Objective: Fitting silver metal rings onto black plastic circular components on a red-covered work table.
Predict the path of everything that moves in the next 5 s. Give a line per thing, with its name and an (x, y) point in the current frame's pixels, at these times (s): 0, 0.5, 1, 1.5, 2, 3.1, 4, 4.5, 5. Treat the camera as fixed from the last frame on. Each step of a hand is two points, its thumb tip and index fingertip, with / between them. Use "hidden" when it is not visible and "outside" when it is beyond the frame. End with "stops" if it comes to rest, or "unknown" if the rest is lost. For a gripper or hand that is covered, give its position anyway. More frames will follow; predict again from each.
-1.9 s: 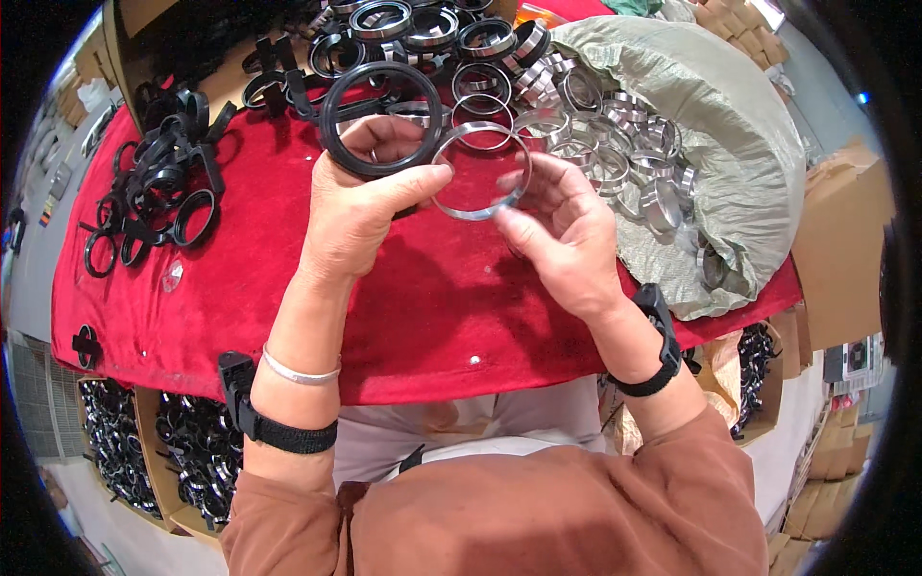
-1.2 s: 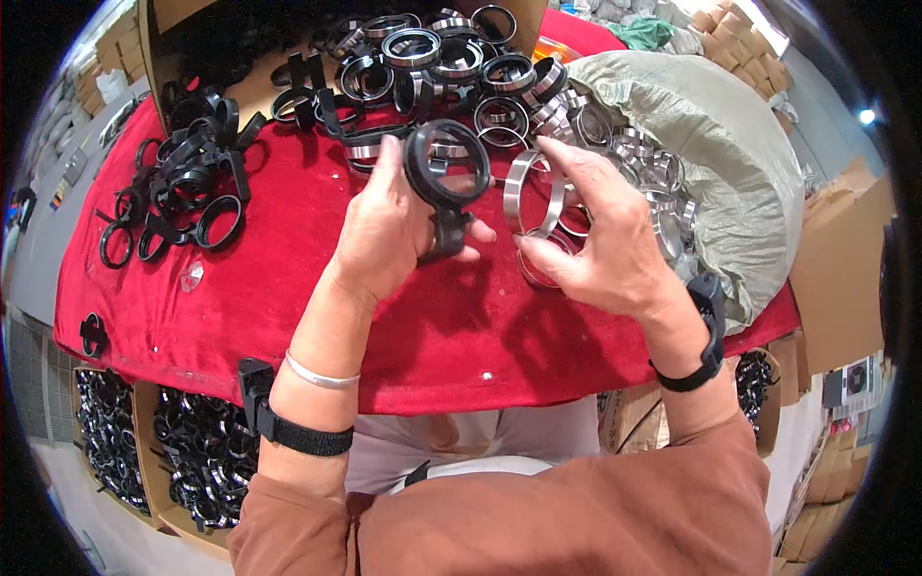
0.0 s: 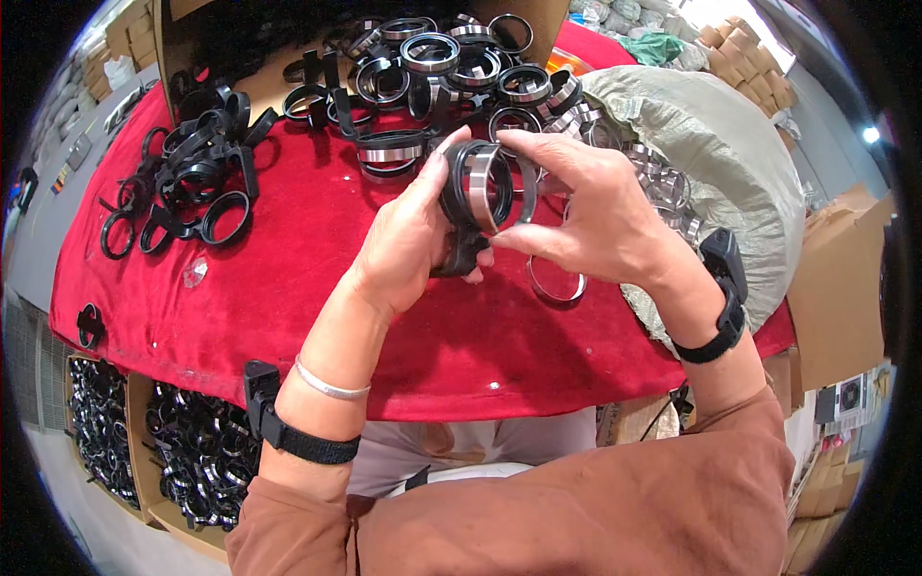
black plastic ring holder: (464, 190) (483, 209) (493, 107) hidden hidden hidden hidden hidden hidden
silver metal ring: (503, 189) (490, 205) (516, 98) hidden hidden hidden hidden hidden hidden
black plastic ring holder: (226, 219) (226, 219) (226, 219) (229, 222) (341, 167) (490, 215) (467, 256) (466, 283) (473, 312)
silver metal ring: (558, 275) (558, 275) (558, 275) (558, 275) (558, 275) (571, 276) (538, 287) (543, 288) (488, 304)
left hand: (433, 155)/(469, 139) (442, 159)/(477, 153) (361, 179)/(357, 184) (220, 262)/(219, 241) (283, 146)/(338, 132) (522, 234)/(504, 205) (528, 295)/(489, 228) (408, 252)/(451, 227) (434, 279)/(455, 237)
right hand: (517, 228)/(512, 138) (497, 252)/(501, 158) (518, 99)/(523, 89) (557, 155)/(554, 141) (571, 301)/(598, 249) (555, 313)/(594, 235) (529, 333)/(568, 247) (554, 327)/(559, 222) (502, 361)/(497, 243)

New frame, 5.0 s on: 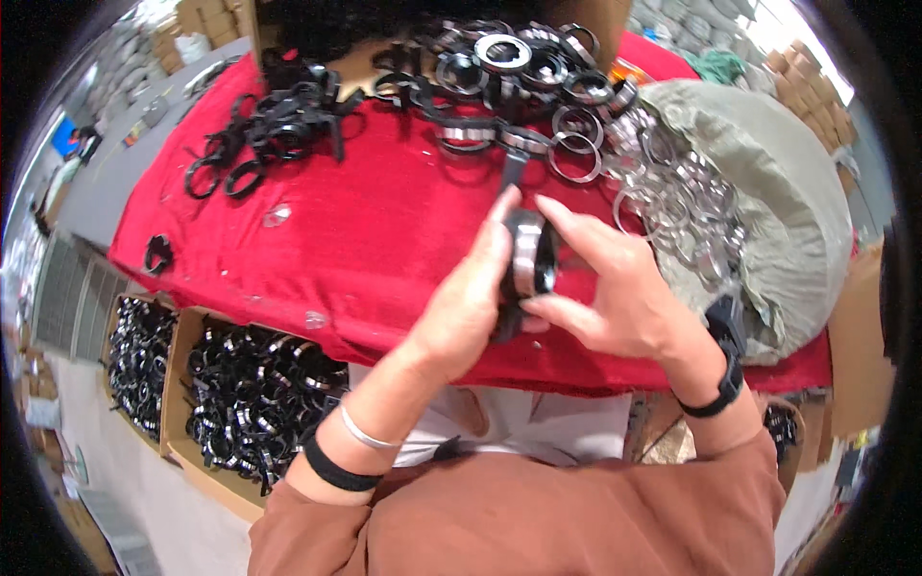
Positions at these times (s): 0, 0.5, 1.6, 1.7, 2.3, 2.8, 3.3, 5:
black plastic ring holder: (521, 259) (502, 278) hidden hidden hidden hidden hidden hidden
pile of black plastic ring holders: (277, 127) (277, 127) (277, 127) (277, 127) (296, 133) (259, 149) (304, 157) (457, 181)
left hand: (491, 224)/(513, 202) (462, 288)/(445, 234) (241, 209)/(193, 172) (245, 211)/(194, 171) (247, 234)/(219, 172) (251, 243)/(224, 167) (248, 241)/(215, 165) (574, 312)/(595, 263)
right hand: (542, 306)/(545, 199) (525, 308)/(522, 218) (320, 44)/(344, 8) (308, 56)/(325, 18) (312, 109)/(320, 101) (221, 118)/(231, 81) (271, 150)/(285, 134) (629, 226)/(653, 226)

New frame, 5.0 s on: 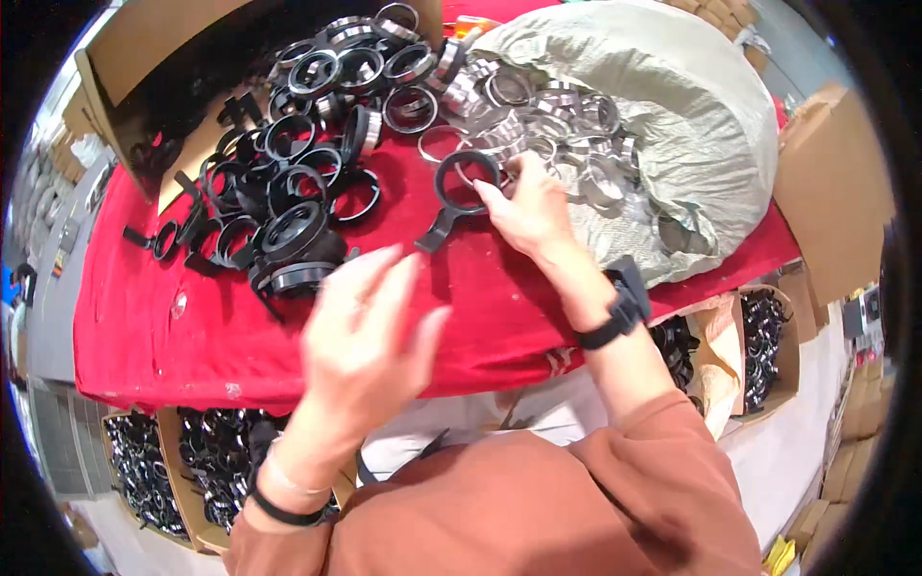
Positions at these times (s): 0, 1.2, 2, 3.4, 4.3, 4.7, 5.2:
black plastic ring holder: (468, 183) (388, 175) (464, 233) (458, 243) (248, 102) hidden hidden
silver metal ring: hidden (387, 170) (461, 239) (458, 242) (261, 98) hidden hidden
silver metal ring: hidden (568, 177) (541, 252) (557, 299) (574, 258) (562, 252) (559, 259)
left hand: (424, 311)/(412, 259) (431, 187)/(420, 184) (520, 273)/(497, 239) (402, 240)/(472, 245) (267, 123)/(244, 90) (239, 172)/(228, 156) (253, 271)/(230, 251)
right hand: (485, 186)/(514, 173) (583, 198)/(576, 186) (586, 263)/(562, 252) (562, 339)/(582, 252) (563, 291)/(574, 226) (560, 278)/(570, 221) (559, 290)/(569, 227)

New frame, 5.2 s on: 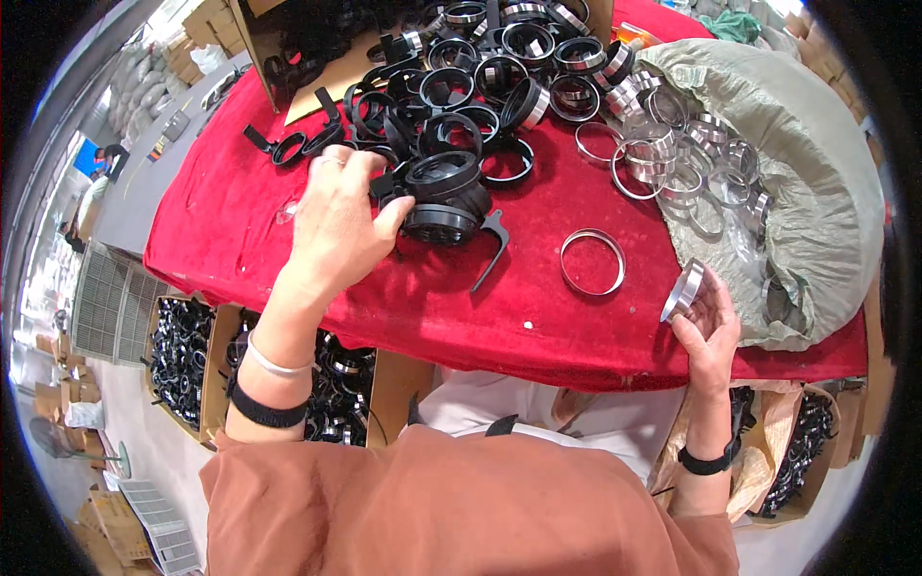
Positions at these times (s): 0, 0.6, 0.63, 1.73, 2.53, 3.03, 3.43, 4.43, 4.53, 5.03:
silver metal ring: (683, 291) (678, 292) (680, 292) (607, 298) (606, 270) hidden hidden hidden hidden hidden
silver metal ring: (592, 262) (592, 262) (592, 262) (592, 262) (592, 262) (582, 261) (605, 273) (619, 295) (614, 295) (621, 302)
black plastic ring holder: (386, 187) (441, 176) (473, 185) (584, 286) (593, 277) hidden hidden hidden hidden hidden
black plastic ring holder: hidden hidden hidden (443, 271) (443, 271) (401, 236) (455, 244) (504, 290) (500, 289) (509, 295)
left hand: (394, 197)/(375, 171) (432, 232)/(423, 217) (453, 252)/(443, 234) (576, 356)/(569, 245) (439, 327)/(453, 263) (398, 282)/(401, 257) (448, 288)/(464, 273) (484, 317)/(501, 293) (480, 316)/(496, 292) (491, 321)/(498, 281)
right hand: (676, 319)/(699, 264) (663, 320)/(692, 261) (662, 321)/(694, 263) (600, 339)/(635, 259) (605, 273)/(609, 250) (569, 288)/(607, 231) (602, 307)/(615, 248) (612, 323)/(637, 271) (620, 318)/(624, 264) (638, 318)/(622, 261)

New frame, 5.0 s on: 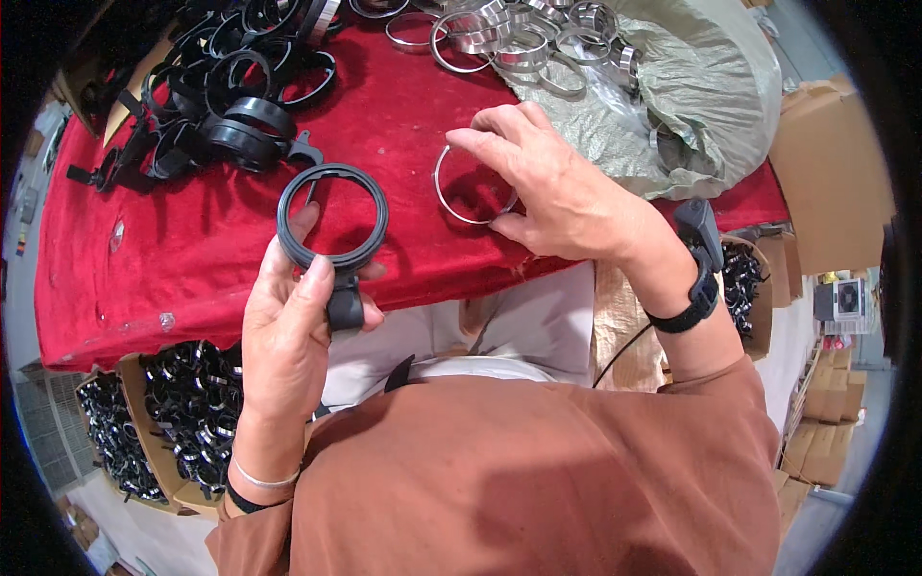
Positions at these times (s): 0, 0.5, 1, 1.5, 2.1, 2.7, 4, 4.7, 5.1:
silver metal ring: (475, 181) (465, 162) (447, 163) (457, 159) (442, 194) (411, 141) hidden hidden hidden
black plastic ring holder: (333, 219) (333, 220) (337, 227) (329, 158) (368, 127) (379, 154) hidden hidden hidden
black plastic ring holder: hidden hidden hidden hidden hidden hidden (186, 184) (157, 179) (169, 120)
silver metal ring: (462, 43) (462, 43) (462, 43) (462, 43) (462, 43) (462, 43) (462, 42) (459, 145) (451, 157)
left hand: (315, 256)/(319, 208) (332, 263)/(311, 207) (342, 272)/(310, 211) (391, 217)/(369, 171) (404, 172)/(398, 149) (349, 162)/(347, 97) (175, 204)/(192, 190) (174, 197)/(176, 166) (196, 139)/(183, 153)
right hand: (506, 198)/(462, 136) (501, 180)/(457, 135) (477, 187)/(429, 135) (466, 212)/(481, 94) (481, 216)/(436, 139) (415, 201)/(427, 83) (455, 49)/(475, 8) (498, 181)/(499, 167) (463, 198)/(447, 102)

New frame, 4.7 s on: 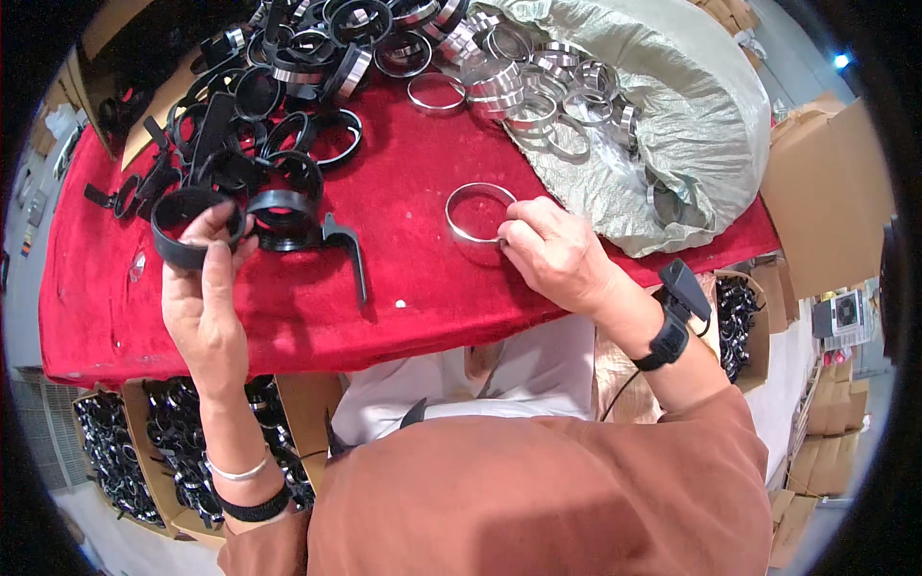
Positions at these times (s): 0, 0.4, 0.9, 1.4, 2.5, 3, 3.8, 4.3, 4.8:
black plastic ring holder: (197, 226) (218, 175) (335, 128) (313, 182) (393, 230) (397, 232) (407, 277) (395, 287) (424, 337)
silver metal ring: (480, 213) (472, 224) (480, 197) (489, 213) (494, 225) (429, 232) (424, 274) (431, 281) (447, 337)
left hand: (216, 246)/(216, 215) (247, 198)/(233, 210) (317, 143)/(326, 99) (327, 194)/(332, 192) (368, 254)/(395, 230) (354, 235)/(362, 187) (397, 291)/(394, 217) (383, 296)/(366, 212) (428, 391)/(392, 287)
right hand: (513, 245)/(515, 234) (481, 260)/(468, 170) (489, 231)/(490, 158) (498, 240)/(488, 170) (508, 258)/(474, 184) (442, 286)/(436, 171) (431, 332)/(421, 206) (427, 349)/(430, 203) (435, 416)/(433, 274)

